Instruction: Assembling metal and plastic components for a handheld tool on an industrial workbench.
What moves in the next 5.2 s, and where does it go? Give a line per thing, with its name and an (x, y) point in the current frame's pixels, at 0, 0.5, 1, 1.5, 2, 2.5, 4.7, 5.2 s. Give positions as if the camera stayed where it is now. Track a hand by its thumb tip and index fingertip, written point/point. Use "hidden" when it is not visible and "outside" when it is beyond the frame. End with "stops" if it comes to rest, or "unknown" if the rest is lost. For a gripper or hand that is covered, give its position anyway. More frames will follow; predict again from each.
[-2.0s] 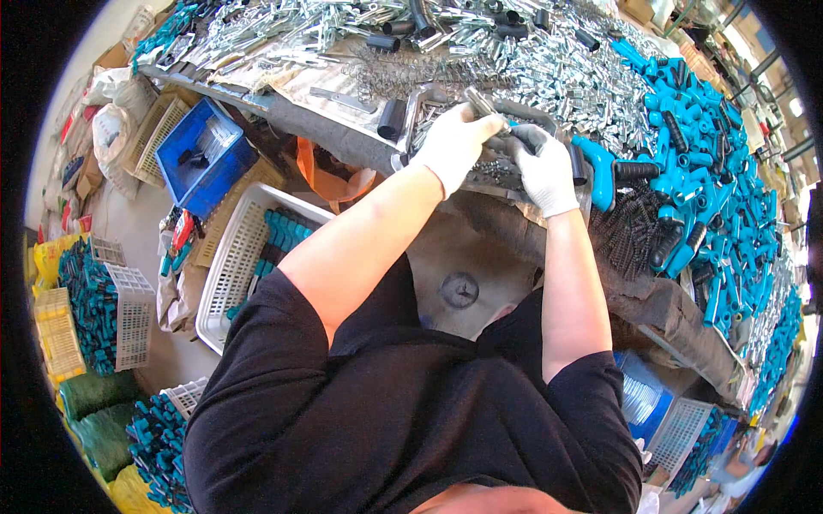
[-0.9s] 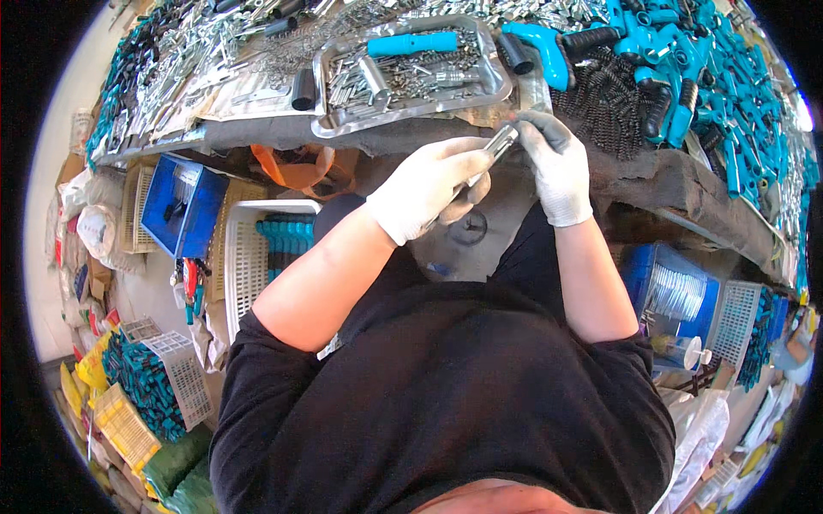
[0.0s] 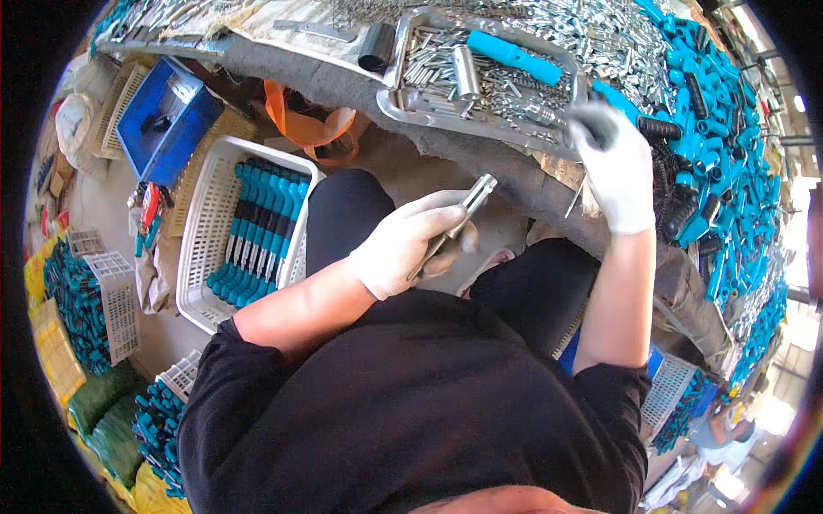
slotted metal shaft: (459, 221) (434, 222) (435, 224) (458, 212) (471, 227) (473, 230) (690, 248) (695, 275)
left hand: (456, 208)/(478, 201) (426, 206)/(443, 218) (422, 210)/(451, 212) (451, 236)/(458, 194) (465, 260)/(467, 208) (471, 262)/(476, 212) unknown
right hand: (576, 126)/(573, 115) (515, 112)/(517, 103) (517, 108)/(524, 103) (484, 209)/(486, 196) (478, 231)/(497, 220) (473, 243)/(494, 233) (674, 289)/(675, 282) (690, 298)/(692, 293)

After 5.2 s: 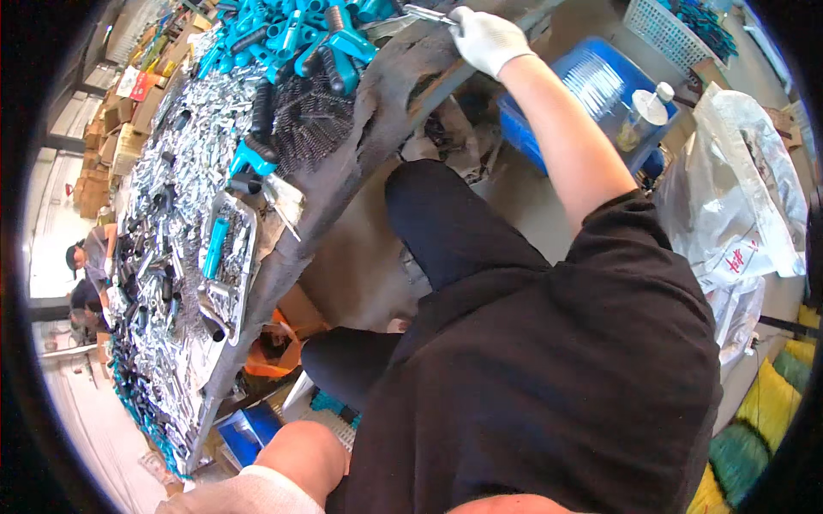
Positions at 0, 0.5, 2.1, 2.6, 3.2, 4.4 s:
slotted metal shaft: hidden hidden hidden (164, 334) (326, 325) (311, 321)
right hand: (454, 27)/(455, 21) (410, 49)/(400, 36) (316, 186)/(298, 185) (306, 178)/(290, 176) (318, 299)/(313, 287) (286, 179)/(281, 161)

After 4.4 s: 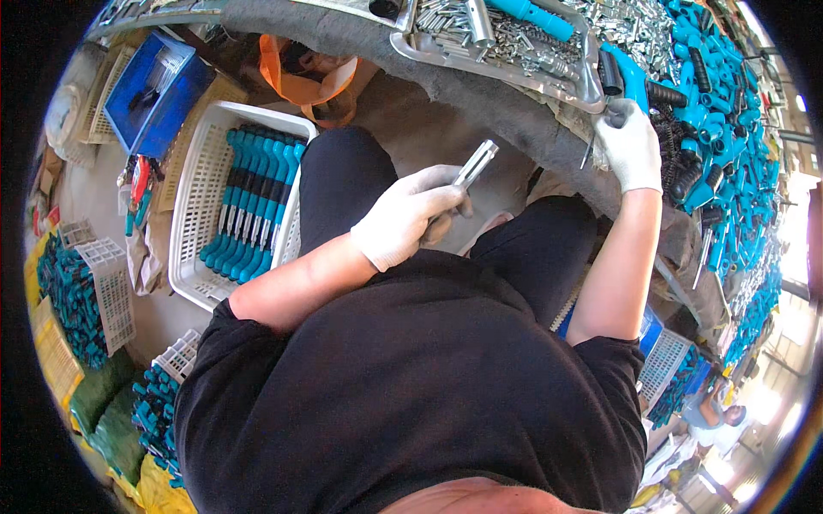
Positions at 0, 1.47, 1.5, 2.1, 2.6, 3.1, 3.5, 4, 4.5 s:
slotted metal shaft: (464, 177) (433, 188) (432, 188) (441, 186) (525, 227) (527, 256) (510, 271) (508, 304) (528, 336)
thin metal rod with flat head: (588, 152) (596, 149) (596, 151) (617, 156) (558, 239) (571, 275) (567, 317) (549, 360) (607, 393)
left hand: (456, 192)/(473, 187) (419, 171)/(457, 191) (419, 171)/(456, 191) (427, 182)/(456, 192) (543, 266)/(528, 260) (530, 289)/(520, 289) (517, 302)/(507, 299) (504, 335)/(497, 328) (518, 350)/(514, 336)
right hand: (601, 117)/(612, 107) (601, 117)/(611, 106) (601, 117)/(611, 107) (616, 135)/(617, 122) (559, 212)/(555, 182) (566, 253)/(566, 232) (570, 291)/(568, 259) (540, 333)/(553, 320) (613, 358)/(616, 357)

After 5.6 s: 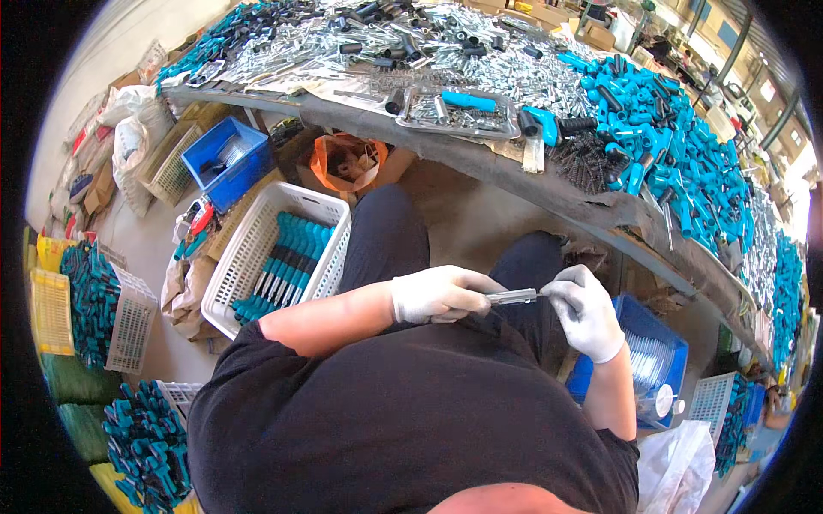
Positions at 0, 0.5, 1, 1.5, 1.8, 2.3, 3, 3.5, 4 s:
slotted metal shaft: (504, 298) (530, 320) (540, 337) (518, 335) (489, 332) (461, 293) (463, 248) (462, 228) (450, 187)
thin metal rod with flat head: (540, 296) (561, 322) (555, 330) (550, 339) (525, 333) (490, 292) (487, 238) (487, 219) (479, 170)
left hand: (492, 306)/(504, 301) (515, 322)/(522, 323) (525, 338)/(531, 337) (502, 339)/(511, 334) (475, 333)/(487, 330) (442, 293)/(463, 297) (447, 248)/(460, 259) (448, 225)/(458, 238) (431, 199)/(445, 207)
right hand: (553, 301)/(547, 293) (577, 330)/(569, 319) unknown

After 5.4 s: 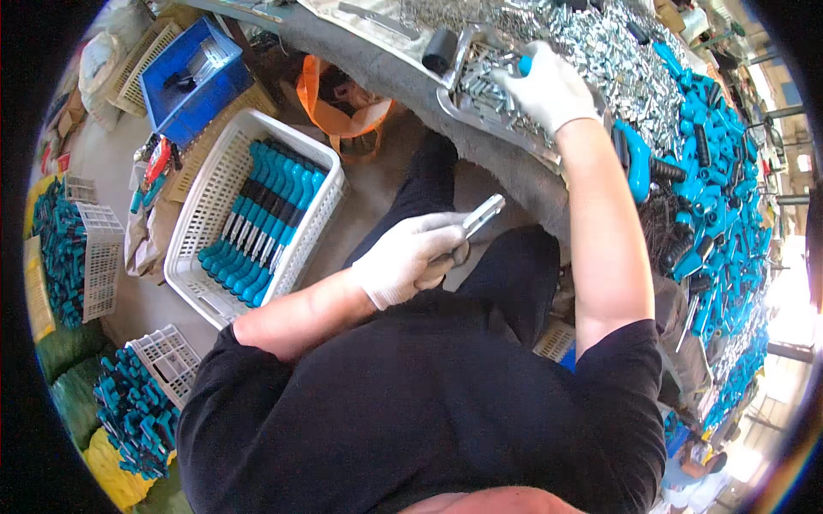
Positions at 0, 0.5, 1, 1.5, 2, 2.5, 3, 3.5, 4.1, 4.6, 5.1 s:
slotted metal shaft: (473, 221) (478, 208) (512, 260) (494, 294) (488, 294) (477, 261) (451, 267) (488, 295) (477, 300) (482, 302) (457, 307)
short shiny metal sleeve: (507, 93) (548, 137) (559, 235) (521, 281) (531, 271) (513, 228) (498, 222) (514, 284) hidden hidden hidden
teal slotted plastic tube: (527, 64) (527, 64) (527, 64) (527, 64) (527, 64) (527, 64) (576, 108) (562, 265) (529, 278) (532, 278) (513, 281)
left hand: (463, 231)/(474, 241) (466, 219)/(484, 219) (503, 266)/(514, 270) (504, 279)/(500, 302) (509, 261)/(506, 289) (490, 243)/(487, 270) (472, 236)/(475, 260) (505, 287)/(493, 309) (500, 282)/(490, 304) (506, 279)/(492, 299) (500, 264)/(485, 295)
right hand: (501, 73)/(535, 57) (564, 114)/(563, 99) (587, 223)/(579, 212) (527, 277)/(527, 274) (507, 284)/(505, 263) (598, 127)/(606, 111) (616, 118)/(606, 108) (590, 255)/(585, 247) (556, 258)/(552, 269) (558, 257)/(553, 269) (540, 259)/(534, 270)

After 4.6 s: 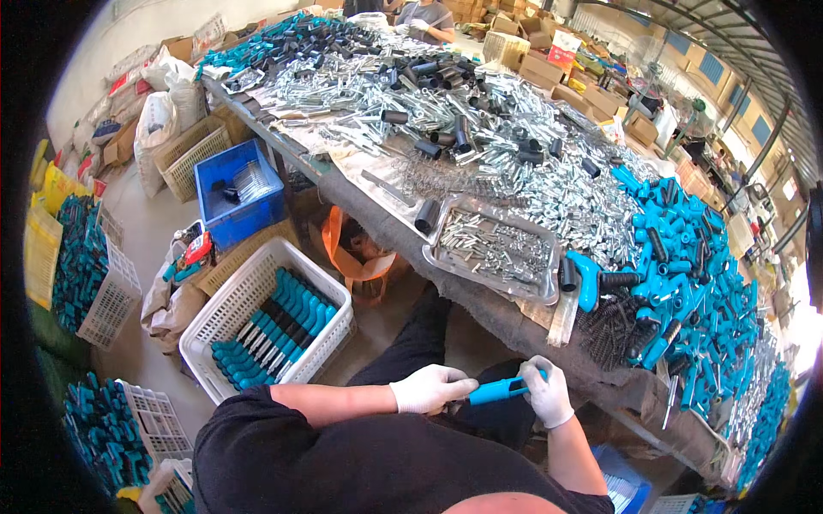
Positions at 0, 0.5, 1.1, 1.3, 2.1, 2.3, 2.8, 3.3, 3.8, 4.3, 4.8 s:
slotted metal shaft: (458, 403) (437, 406) (419, 381) (419, 362) hidden hidden hidden hidden (453, 390) (445, 396) (438, 370)
teal slotted plastic tube: (504, 388) (485, 389) (460, 349) (460, 324) (458, 324) (465, 330) (480, 350) (488, 359) (508, 359) (504, 360) (476, 317)
left hand: (476, 383)/(467, 403) (470, 371)/(461, 399) (457, 345)/(470, 356) (452, 324)/(466, 335) (456, 329)/(466, 332) (463, 339)/(468, 333) (477, 363)/(481, 354) (477, 372)/(477, 379) (474, 366)/(478, 384) (482, 365)/(487, 387) (462, 328)/(474, 341)
right hand: (522, 366)/(520, 377) (506, 368)/(503, 379) (487, 306)/(487, 307) (516, 253)/(518, 246) (477, 324)/(477, 319) (480, 331)/(481, 328) (483, 362)/(500, 343) (484, 369)/(513, 333) (512, 364)/(535, 323) (512, 362)/(528, 319) (531, 255)/(535, 243)

